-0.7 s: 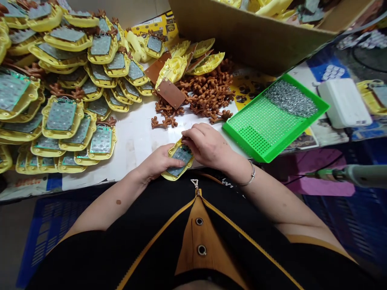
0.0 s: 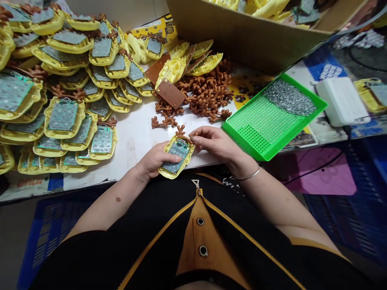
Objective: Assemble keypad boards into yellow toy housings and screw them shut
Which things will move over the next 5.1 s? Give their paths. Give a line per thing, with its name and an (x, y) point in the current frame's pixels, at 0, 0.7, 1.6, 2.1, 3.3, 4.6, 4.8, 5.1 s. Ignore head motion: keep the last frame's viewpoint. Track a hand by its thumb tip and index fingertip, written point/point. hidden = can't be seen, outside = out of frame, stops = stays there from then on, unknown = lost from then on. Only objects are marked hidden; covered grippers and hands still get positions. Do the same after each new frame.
yellow toy housing with keypad: (176, 157) (180, 158) (9, 33) (9, 29) stops
yellow toy housing: (171, 72) (171, 72) (171, 72) (166, 63) (141, 131) (166, 168) (176, 156) (178, 148)
brown-backed keypad board: (171, 94) (171, 94) (171, 94) (171, 94) (158, 155) (203, 194) (213, 203) (207, 184)
left hand: (185, 161)/(185, 149) (189, 166)/(187, 153) outside (160, 102)/(157, 95) (108, 157)/(157, 117) (114, 189)/(184, 137) (150, 148)/(197, 138) (155, 133)/(195, 136)
right hand: (189, 140)/(189, 139) (182, 138)/(185, 137) (182, 130)/(183, 135) (173, 71)/(172, 78) (162, 137)/(150, 125) (209, 164)/(181, 171) (205, 143)/(176, 128) (195, 136)/(186, 128)

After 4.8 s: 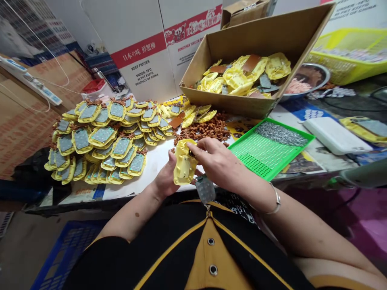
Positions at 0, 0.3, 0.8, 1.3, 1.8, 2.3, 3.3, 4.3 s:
yellow toy housing: (184, 162) (187, 160) (190, 160) (192, 160) (181, 158) (182, 170) (188, 171) (189, 172)
brown-backed keypad board: (206, 189) (206, 184) (209, 177) (207, 173) (194, 176) (193, 151) (197, 150) (201, 156)
left hand: (171, 152)/(198, 154) (174, 149)/(199, 155) (176, 150)/(203, 155) (184, 154)/(201, 158) (186, 147)/(187, 151) (183, 149)/(193, 161) (195, 167)/(197, 162) (197, 169)/(195, 166)
right hand: (201, 155)/(184, 146) (197, 154)/(192, 148) (196, 152)/(193, 148) (192, 155)/(193, 152) (192, 175)/(191, 152) (190, 154)/(189, 153) (193, 148)/(198, 156) (199, 156)/(200, 160)

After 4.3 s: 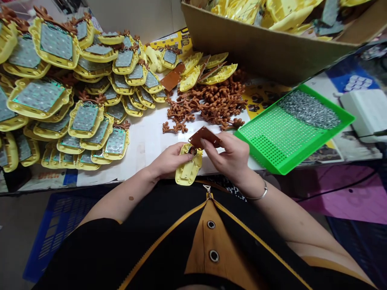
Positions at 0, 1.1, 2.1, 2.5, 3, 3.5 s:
yellow toy housing: (188, 164) (187, 157) (186, 156) stops
brown-backed keypad board: (204, 139) (190, 159) stops
left hand: (199, 157)/(194, 151) (193, 152)/(192, 147) (178, 154)/(188, 144) (191, 151)/(192, 145) (190, 152)/(191, 143) (192, 154)/(190, 142)
right hand: (204, 141)/(203, 145) (198, 164)/(188, 162) (194, 162)/(187, 158) (193, 163)/(183, 159) (199, 167)/(179, 156) (187, 170)/(179, 144)

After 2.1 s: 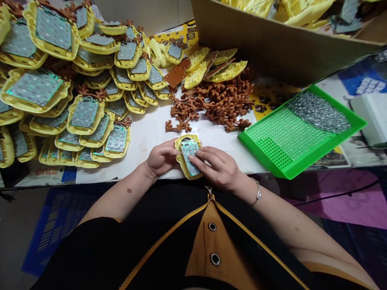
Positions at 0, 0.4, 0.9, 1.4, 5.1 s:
yellow toy housing: (189, 156) (189, 157) (188, 157) (188, 156) (241, 154)
brown-backed keypad board: (192, 158) (190, 158) (189, 158) (191, 158) (240, 155)
left hand: (181, 155)/(192, 144) (195, 152)/(196, 145) (194, 153)/(195, 143) (196, 155)/(194, 142) (259, 155)/(247, 145)
right hand: (198, 163)/(191, 158) (197, 164)/(187, 159) (202, 168)/(183, 157) (189, 170)/(183, 143) (380, 107)/outside

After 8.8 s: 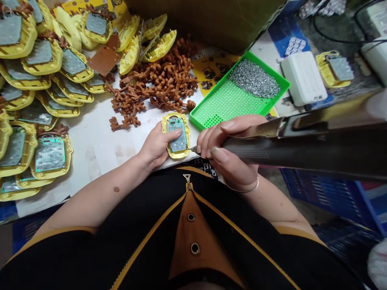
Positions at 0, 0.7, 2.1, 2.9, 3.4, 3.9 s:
yellow toy housing: (177, 135) (176, 135) (112, 162) (84, 162) (128, 151) (130, 155)
brown-backed keypad board: (177, 137) (177, 137) (113, 164) (86, 163) (129, 154) (130, 158)
grey electric screwdriver: (308, 141) (307, 140) (276, 158) stops
brown plastic antler: hidden hidden hidden (101, 114) (138, 125) (143, 118)
left hand: (187, 132)/(181, 121) (186, 132)/(180, 121) (115, 157)/(116, 143) (86, 156)/(85, 142) (135, 153)/(137, 134) (138, 153)/(137, 140)

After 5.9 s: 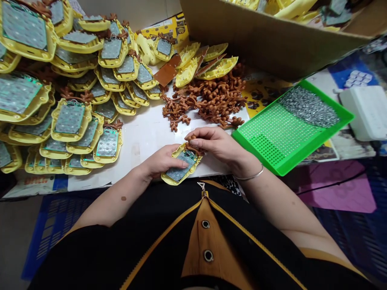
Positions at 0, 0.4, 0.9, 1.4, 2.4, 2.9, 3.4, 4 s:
yellow toy housing: (181, 164) (182, 164) (182, 165) (158, 149) (122, 138) stops
brown-backed keypad board: (181, 166) (181, 165) (181, 166) (158, 148) (122, 138) stops
yellow toy housing: (186, 72) (186, 72) (186, 72) (186, 72) (182, 48) (163, 124) (184, 170) (175, 155)
brown-backed keypad board: hidden hidden hidden hidden (161, 64) (163, 96) (166, 138) (194, 129)
brown plastic antler: (190, 139) (192, 139) (192, 139) (158, 122) (117, 116) stops
brown plastic antler: (198, 148) (199, 149) (198, 148) (171, 127) (129, 118) stops
left hand: (191, 167)/(192, 155) (191, 165)/(191, 154) (190, 167)/(189, 156) (160, 149)/(155, 124) (179, 137)/(179, 124) (143, 96)/(178, 106) (168, 176)/(201, 150) (175, 154)/(189, 142)
right hand: (188, 143)/(186, 141) (188, 142)/(188, 143) (186, 141)/(188, 140) (191, 137)/(189, 128) (186, 56)/(183, 59) (174, 147)/(161, 144) (189, 104)/(163, 130) (220, 120)/(191, 114)

